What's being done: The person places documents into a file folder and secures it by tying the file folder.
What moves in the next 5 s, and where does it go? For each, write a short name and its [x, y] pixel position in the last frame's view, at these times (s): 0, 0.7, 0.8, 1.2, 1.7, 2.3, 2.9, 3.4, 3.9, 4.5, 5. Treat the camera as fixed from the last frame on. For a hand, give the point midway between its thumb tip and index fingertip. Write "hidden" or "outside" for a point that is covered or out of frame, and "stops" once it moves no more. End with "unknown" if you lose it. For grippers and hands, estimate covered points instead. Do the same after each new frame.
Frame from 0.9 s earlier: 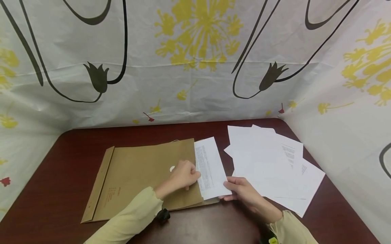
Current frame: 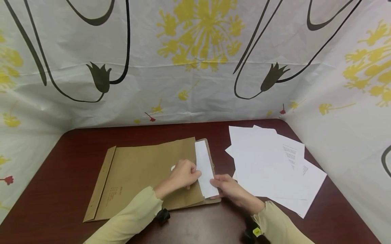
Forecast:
left hand: [198, 176] [198, 176] [197, 176] [198, 176] [198, 176] [201, 177] [215, 171] [234, 165] [236, 169] [241, 164] [244, 167]
right hand: [211, 182] [202, 186] [199, 185] [195, 184] [194, 184] [219, 176] [256, 172] [276, 170] [294, 170] [296, 173] [295, 174]

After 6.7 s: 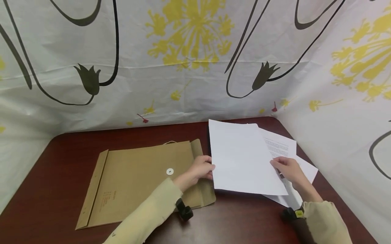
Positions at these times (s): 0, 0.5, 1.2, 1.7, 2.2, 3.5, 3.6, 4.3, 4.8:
white printed sheet: [241, 157] [224, 160] [207, 161] [194, 158] [179, 164] [222, 170] [227, 168] [233, 160] [215, 161]
left hand: [219, 165] [199, 171] [181, 176] [171, 160] [179, 140] [229, 155] [220, 154] [208, 162] [184, 157]
right hand: [275, 163] [258, 165] [241, 165] [227, 166] [204, 185] [232, 141] [233, 141] [242, 133] [244, 143]

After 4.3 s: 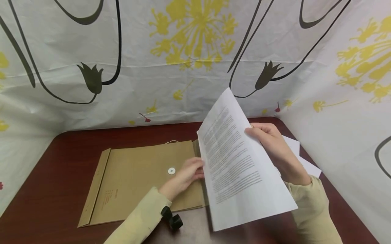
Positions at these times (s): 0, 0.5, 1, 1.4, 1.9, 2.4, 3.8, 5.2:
white printed sheet: [236, 161] [217, 161] [204, 163] [200, 165] [199, 167] [196, 170] [197, 170] [200, 150]
left hand: [209, 162] [185, 157] [174, 154] [171, 154] [171, 155] [170, 155] [170, 153] [164, 156]
right hand: [245, 134] [247, 144] [238, 153] [233, 158] [232, 163] [230, 170] [239, 156] [248, 155]

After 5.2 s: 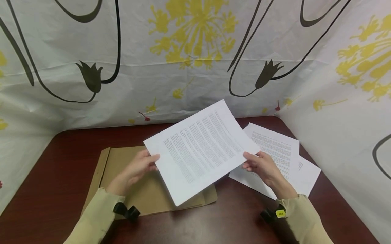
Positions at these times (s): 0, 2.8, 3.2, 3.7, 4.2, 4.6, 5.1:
white printed sheet: [200, 149] [237, 159] [233, 155] [217, 158] [207, 162] [201, 165] [195, 168]
left hand: [164, 155] [187, 168] stops
right hand: [248, 155] [287, 164] [283, 161] [263, 164] [251, 169] [245, 171] [232, 178]

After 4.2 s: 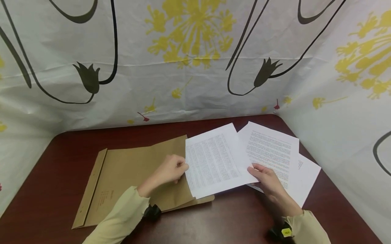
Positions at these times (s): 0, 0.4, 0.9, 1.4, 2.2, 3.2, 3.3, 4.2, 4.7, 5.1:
white printed sheet: [206, 162] [200, 164] [195, 168] [193, 168] [195, 166] hidden hidden hidden hidden hidden
left hand: [185, 170] [185, 170] [185, 170] [185, 170] [185, 169] [187, 170] [186, 170] [186, 170] [190, 171] [193, 173]
right hand: [250, 168] [244, 170] [231, 177] [222, 177] [208, 181] [189, 188] [189, 189] [186, 190] [206, 180] [245, 172]

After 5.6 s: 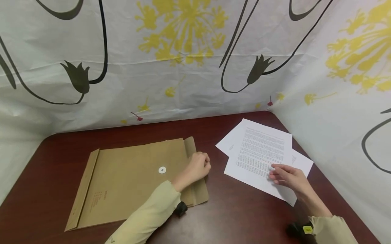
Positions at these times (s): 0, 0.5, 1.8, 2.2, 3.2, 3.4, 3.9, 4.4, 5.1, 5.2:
white printed sheet: [261, 155] [261, 155] [261, 156] [261, 153] [239, 150] [232, 152] [215, 153] [200, 155] [194, 155] [195, 155]
left hand: [211, 163] [227, 168] [234, 165] [233, 165] [210, 168] [204, 172] [189, 181] [177, 188] [160, 174] [159, 171]
right hand: [276, 168] [292, 175] [292, 175] [293, 172] [272, 164] [265, 161] [249, 156] [236, 155] [228, 167] [229, 165]

